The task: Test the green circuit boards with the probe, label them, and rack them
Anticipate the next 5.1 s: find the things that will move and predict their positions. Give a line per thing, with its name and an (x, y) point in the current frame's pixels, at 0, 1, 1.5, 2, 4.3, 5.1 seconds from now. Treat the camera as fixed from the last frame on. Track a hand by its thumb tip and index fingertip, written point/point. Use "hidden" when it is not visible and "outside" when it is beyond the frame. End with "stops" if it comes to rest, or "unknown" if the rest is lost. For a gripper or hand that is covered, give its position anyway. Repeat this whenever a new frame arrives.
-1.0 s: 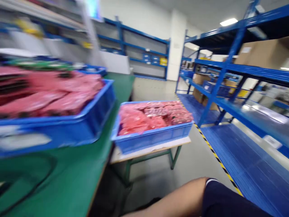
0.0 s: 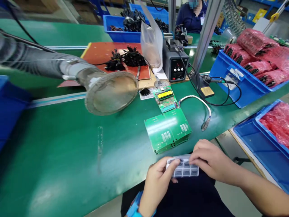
sheet of sticker labels: (183, 167) (164, 163) (159, 167) (146, 200) hidden (127, 178)
green circuit board: (168, 129) (168, 129) (167, 131) (103, 152) (111, 145) (111, 145)
left hand: (179, 161)/(180, 167) (157, 156)/(162, 149) (151, 161)/(157, 160) (128, 187)/(145, 194) unknown
right hand: (193, 162)/(191, 167) (172, 114)/(166, 108) (177, 134)/(176, 125) (121, 164)/(111, 142) (178, 145)/(174, 134) (131, 173)/(132, 167)

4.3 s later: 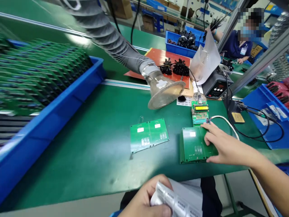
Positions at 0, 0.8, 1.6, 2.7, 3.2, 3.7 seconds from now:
sheet of sticker labels: hidden (167, 174) (175, 168) hidden (193, 181) (178, 186)
green circuit board: (200, 143) (200, 143) (200, 143) (200, 143) (203, 142) (148, 134)
right hand: (210, 161)/(210, 149) (173, 171)/(174, 165) (185, 159)/(186, 164) (213, 133)/(209, 128) (204, 147)/(204, 138) (155, 150)/(153, 131)

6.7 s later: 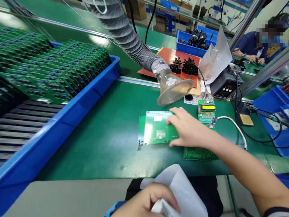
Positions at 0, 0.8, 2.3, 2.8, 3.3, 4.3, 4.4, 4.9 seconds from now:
sheet of sticker labels: (178, 194) (175, 166) hidden hidden (163, 192) (185, 178) (184, 178) (176, 195)
green circuit board: (162, 127) (155, 127) (155, 127) (155, 127) (155, 127) hidden hidden hidden
green circuit board: (200, 151) (200, 151) (200, 151) (200, 151) (186, 134) (156, 126) stops
left hand: outside/(177, 216) (168, 161)/(172, 161) unknown
right hand: (172, 147)/(169, 126) (177, 161)/(177, 164) (207, 128)/(207, 127) (213, 135)/(210, 133) (190, 153)/(191, 139) (177, 163)/(177, 161) (178, 162)/(179, 163) (197, 134)/(199, 138)

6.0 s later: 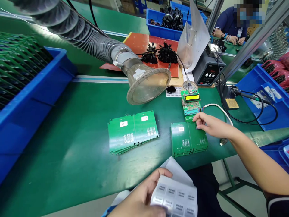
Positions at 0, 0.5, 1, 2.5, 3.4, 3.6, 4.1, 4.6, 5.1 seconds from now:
sheet of sticker labels: (175, 195) (167, 198) (154, 174) (158, 173) (155, 189) (159, 194) (161, 194) (158, 190) (153, 191)
green circuit board: (189, 136) (187, 137) (129, 133) (132, 132) (132, 132) (132, 132) (132, 132) (132, 132) hidden
green circuit board: hidden hidden (189, 138) (189, 138) (189, 138) (189, 138) (189, 138) (190, 140) (135, 132)
left hand: outside/(172, 185) outside/(152, 199) (148, 174)/(143, 179) (152, 166)/(151, 172) (153, 175)/(149, 183) (158, 180)/(154, 188) (160, 179)/(156, 190) (146, 174)/(152, 184) (139, 173)/(141, 192)
right hand: (198, 126)/(194, 124) (198, 151)/(200, 139) (142, 148)/(143, 134) (184, 126)/(184, 131) (199, 126)/(194, 123) (199, 129)/(194, 126) (202, 129)/(200, 128) (198, 154)/(195, 138) (154, 149)/(147, 130)

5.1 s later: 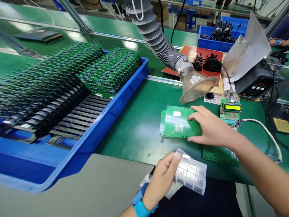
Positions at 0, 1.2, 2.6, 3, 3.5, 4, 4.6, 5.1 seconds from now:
sheet of sticker labels: (190, 174) (196, 181) (196, 186) (192, 168) (192, 161) (193, 160) (180, 172) (193, 183)
green circuit board: (183, 122) (177, 120) (177, 120) hidden hidden hidden hidden hidden
green circuit board: (219, 152) (219, 152) (223, 142) (177, 121) stops
left hand: (181, 154)/(179, 169) (194, 159)/(191, 172) (182, 194)/(195, 176) (192, 171)/(193, 169) (190, 157)/(193, 156) (190, 153)/(188, 161) (179, 161)/(173, 171) (197, 168)/(188, 179)
right hand: (192, 141)/(191, 123) (216, 134)/(217, 138) (229, 160)/(234, 149) (182, 139)/(182, 121) (198, 158)/(196, 163) (205, 153)/(204, 158) (214, 136)/(214, 140) (232, 138)/(229, 134)

